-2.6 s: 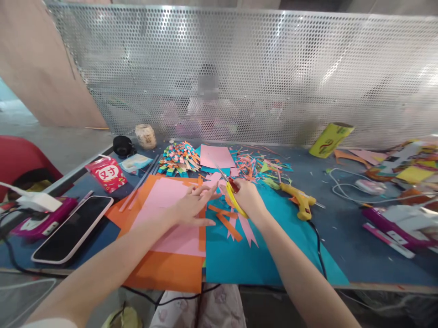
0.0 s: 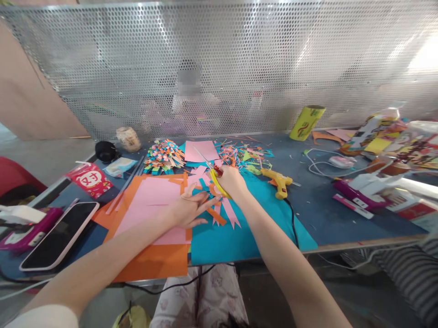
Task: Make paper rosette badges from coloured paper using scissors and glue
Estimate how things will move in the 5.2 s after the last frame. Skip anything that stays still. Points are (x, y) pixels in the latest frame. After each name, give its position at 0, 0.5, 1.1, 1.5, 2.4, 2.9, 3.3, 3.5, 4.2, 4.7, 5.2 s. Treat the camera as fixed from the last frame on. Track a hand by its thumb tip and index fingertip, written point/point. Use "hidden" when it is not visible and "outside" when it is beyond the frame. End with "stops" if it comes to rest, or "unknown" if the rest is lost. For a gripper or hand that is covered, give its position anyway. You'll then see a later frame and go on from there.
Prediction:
yellow-handled scissors: (214, 175) (223, 166) (221, 167) (226, 164) (233, 161) (233, 161) (232, 161) (234, 161) (239, 158) (227, 164) (227, 172)
left hand: (208, 223)/(218, 198) (204, 191)/(208, 168) (203, 194)/(211, 174) (205, 178)/(207, 158) (201, 200)/(209, 183) (201, 195)/(204, 171) (199, 203)/(217, 201) (202, 191)/(208, 168) (228, 158)/(226, 154) (185, 217)/(189, 183) (187, 199)/(188, 195)
right hand: (209, 172)/(216, 176) (221, 164)/(225, 170) (220, 165)/(224, 169) (225, 162)/(228, 167) (231, 158)/(234, 164) (232, 160)/(235, 165) (230, 159)/(234, 165) (233, 160)/(236, 166) (238, 158)/(240, 165) (226, 164)/(230, 167) (217, 158)/(220, 178)

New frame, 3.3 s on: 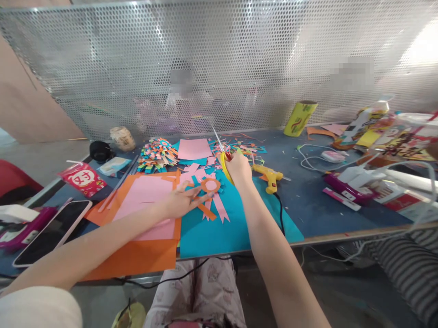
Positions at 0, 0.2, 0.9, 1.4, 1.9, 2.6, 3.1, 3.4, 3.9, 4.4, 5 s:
yellow-handled scissors: (223, 158) (225, 157) (230, 155) (218, 160) (218, 168) (202, 165) (184, 186) (185, 186) (190, 180) (187, 189) (189, 189)
long orange paper strip: (178, 220) (178, 220) (178, 220) (178, 220) (179, 220) (159, 189) (155, 187) (164, 182) (141, 166) (120, 161) (123, 162)
left hand: (191, 199)/(208, 197) (193, 187)/(199, 164) (220, 155)/(218, 151) (177, 212)/(181, 180) (178, 195)/(180, 191) (160, 175)/(158, 164) (155, 173)/(153, 169) (164, 175)/(162, 172) (156, 170)/(155, 174) (143, 164)/(142, 167) (146, 165)/(142, 168)
right hand: (221, 156)/(226, 161) (223, 156)/(228, 162) (228, 154)/(231, 161) (218, 160)/(222, 164) (208, 154)/(211, 174) (186, 171)/(198, 177) (169, 199)/(182, 192) (171, 198)/(184, 193) (174, 186)/(186, 186) (174, 195)/(189, 196) (178, 196)/(190, 199)

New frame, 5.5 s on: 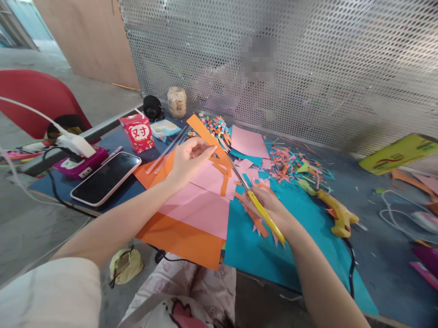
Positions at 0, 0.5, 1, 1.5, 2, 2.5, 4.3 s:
long orange paper strip: (209, 140) (209, 140) (210, 141) (212, 145) (211, 145) (215, 147) (221, 153)
left hand: (216, 147)/(212, 150) (216, 147)/(212, 150) (217, 148)/(211, 149) (220, 149)/(212, 152) (220, 149)/(213, 152) (221, 151)/(213, 156) (225, 156)/(218, 162)

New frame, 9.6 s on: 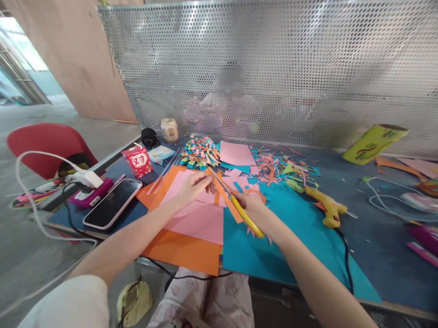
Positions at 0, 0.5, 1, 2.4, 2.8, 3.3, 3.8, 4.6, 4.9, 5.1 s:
yellow-handled scissors: (233, 199) (233, 199) (233, 199) (244, 188) (255, 179) (273, 171) (290, 170) (251, 182) (247, 191) (247, 189)
long orange paper strip: (224, 196) (224, 198) (223, 196) (207, 223) (207, 223) (207, 223) (207, 223) (209, 211) (207, 176) (216, 170)
thin orange paper offcut: hidden hidden hidden (211, 191) (224, 188) (229, 177) (259, 155) hidden hidden hidden
left hand: (214, 176)/(212, 189) (216, 177)/(211, 190) (213, 175)/(210, 187) (207, 193)/(194, 195) (226, 193)/(213, 191) (225, 175)/(221, 180) (262, 158)/(256, 156) (208, 198)/(207, 187) (213, 174)/(202, 171) (209, 166)/(201, 164)
right hand: (226, 202)/(226, 204) (225, 196)/(226, 200) (226, 197)/(227, 203) (231, 183)/(238, 195) (242, 173)/(248, 187) (265, 161)/(263, 176) (280, 160)/(273, 171) (244, 182)/(251, 188) (235, 190)/(244, 194) (235, 190)/(243, 197)

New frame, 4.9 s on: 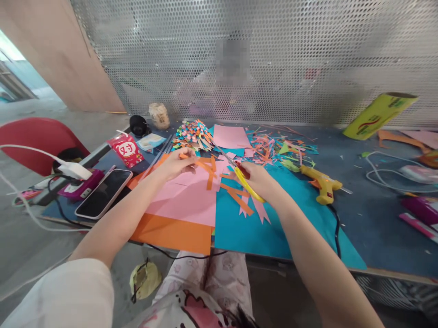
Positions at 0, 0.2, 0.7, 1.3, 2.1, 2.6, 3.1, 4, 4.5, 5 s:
yellow-handled scissors: (239, 173) (238, 171) (231, 181) (231, 181) (231, 180) (230, 179) (243, 167) (254, 166) (245, 169) hidden
long orange paper strip: (195, 159) (203, 153) (210, 152) (201, 133) (216, 145) (216, 146) (222, 189) stops
short orange paper strip: (206, 168) (206, 168) (206, 168) (206, 168) (206, 168) (206, 168) (206, 168) (206, 168) (203, 159) (196, 150)
left hand: (202, 157)/(192, 156) (198, 149)/(189, 148) (199, 150)/(192, 153) (191, 145)/(184, 146) (205, 158)/(198, 158) (205, 159)/(198, 159) (207, 172)/(206, 172) (204, 172)/(210, 161) (204, 163)/(205, 155) (196, 150)/(195, 152)
right hand: (227, 173)/(237, 176) (226, 173)/(235, 179) (219, 184)/(233, 187) (220, 184)/(234, 188) (219, 183)/(233, 187) (220, 181)/(233, 189) (230, 164)/(236, 176) (248, 164)/(259, 170) (238, 167)/(247, 179) unknown

